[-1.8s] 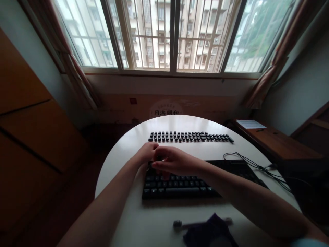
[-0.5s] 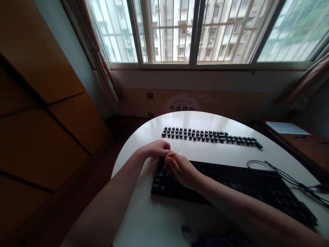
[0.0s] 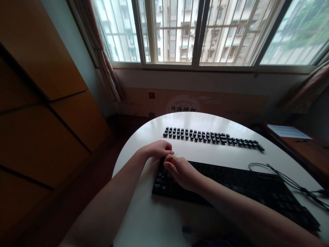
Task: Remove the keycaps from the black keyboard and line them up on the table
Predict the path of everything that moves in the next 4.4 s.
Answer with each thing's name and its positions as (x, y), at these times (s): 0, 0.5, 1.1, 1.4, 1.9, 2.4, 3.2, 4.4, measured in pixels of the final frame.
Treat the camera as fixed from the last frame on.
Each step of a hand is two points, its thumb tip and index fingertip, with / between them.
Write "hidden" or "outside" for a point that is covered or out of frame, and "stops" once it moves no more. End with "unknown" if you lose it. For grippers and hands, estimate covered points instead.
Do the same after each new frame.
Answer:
wire keycap puller: (170, 163) (168, 168) (175, 162) (180, 155) (183, 148) (182, 149) (180, 152) (179, 153)
wide black keycap: hidden hidden hidden hidden (178, 152) (168, 135) stops
left hand: (173, 155)/(170, 156) (174, 156)/(169, 157) (175, 158)/(167, 158) (176, 145)/(170, 153) (173, 152)/(172, 151) (164, 138)/(163, 136) (163, 140)/(164, 137) (162, 137)/(163, 135)
right hand: (164, 163)/(168, 170) (160, 176)/(163, 178) (166, 166)/(169, 168) (174, 154)/(174, 158) (180, 146)/(177, 151) (179, 146)/(177, 151) (174, 151)/(174, 157) (174, 151)/(174, 157)

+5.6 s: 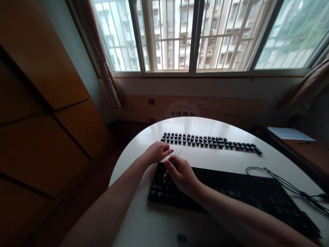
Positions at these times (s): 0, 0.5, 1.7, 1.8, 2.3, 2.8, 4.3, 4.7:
wire keycap puller: (171, 163) (170, 167) (172, 174) (172, 174) (184, 159) hidden (184, 158) (181, 156)
small black keycap: hidden hidden hidden hidden (171, 168) (175, 162) (170, 140) (171, 142)
left hand: (172, 151)/(166, 155) (180, 159)/(174, 163) (180, 161)/(174, 164) (180, 160)/(173, 164) (177, 153)/(175, 156) (174, 164)/(175, 160) (169, 140)/(168, 139) (168, 146)/(170, 145)
right hand: (166, 161)/(169, 169) (163, 166)/(169, 173) (163, 180)/(167, 183) (166, 177)/(168, 180) (183, 154)/(182, 161) unknown

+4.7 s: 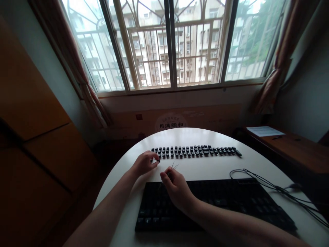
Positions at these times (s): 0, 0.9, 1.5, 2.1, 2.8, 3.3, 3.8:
wire keycap puller: (168, 174) (166, 179) (166, 180) (166, 180) (166, 182) (166, 185) (170, 189)
left hand: (157, 164)/(159, 163) (157, 165)/(158, 163) (156, 162)/(158, 160) (156, 162)/(157, 159) (156, 157)/(152, 166) (171, 183)/(170, 181) (174, 182)/(168, 185)
right hand: (162, 174)/(163, 181) (161, 177)/(163, 185) (161, 179)/(163, 186) (160, 180)/(162, 187) (162, 180)/(164, 188) (161, 187)/(164, 192) (163, 189)/(165, 194)

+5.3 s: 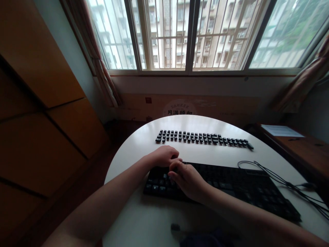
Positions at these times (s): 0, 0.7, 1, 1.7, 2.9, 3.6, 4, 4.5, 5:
wire keycap puller: (175, 170) (188, 154) (186, 155) (183, 155) (181, 158) stops
small black keycap: hidden (174, 159) (174, 159) (162, 133) (170, 143) (168, 141) stops
left hand: (181, 162)/(173, 163) (175, 157)/(176, 155) (174, 161)/(175, 159) (163, 135)/(165, 134) (169, 145)/(169, 144) (167, 142)/(168, 142) (167, 142)/(169, 139) stops
right hand: (170, 172)/(172, 174) (187, 149)/(186, 155) (184, 151)/(183, 157) (180, 152)/(180, 158) (176, 156)/(177, 161) stops

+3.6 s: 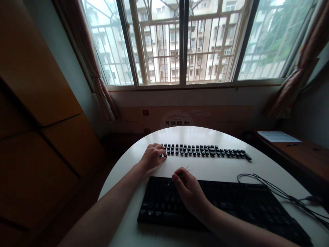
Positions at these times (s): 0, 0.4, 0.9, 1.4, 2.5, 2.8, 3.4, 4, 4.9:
wire keycap puller: (178, 176) (178, 177) (178, 176) (177, 177) (177, 183) (174, 186) (175, 190) (186, 171) (185, 172)
left hand: (165, 158)/(165, 157) (164, 157)/(166, 154) (165, 157)/(166, 155) (164, 156)/(165, 153) (184, 172)/(178, 177) (184, 173)/(178, 177) (184, 172)/(177, 178) (180, 170)/(179, 171) (172, 181)/(178, 173)
right hand: (173, 175)/(174, 181) (173, 176)/(174, 181) (172, 176)/(174, 182) (173, 176)/(175, 181) (173, 179)/(174, 187) (168, 186)/(171, 193) (169, 190)/(172, 193) (188, 162)/(186, 171) (184, 167)/(182, 174)

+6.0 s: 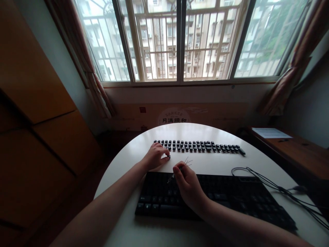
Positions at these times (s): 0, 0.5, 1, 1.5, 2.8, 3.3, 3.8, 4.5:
wire keycap puller: (178, 171) (177, 171) (177, 172) (177, 172) (176, 173) (173, 179) (182, 173) (181, 174)
left hand: (168, 158)/(168, 157) (168, 157)/(168, 157) (166, 154)/(167, 153) (166, 154)/(168, 151) (150, 134)/(156, 142) (182, 169)/(180, 173) (178, 169)/(177, 167) (178, 168)/(172, 160)
right hand: (174, 167)/(175, 175) (174, 168)/(175, 176) (174, 168)/(174, 176) (173, 169)/(174, 177) (173, 170)/(174, 179) (168, 180)/(170, 187) (179, 167)/(179, 176) (178, 170)/(178, 179)

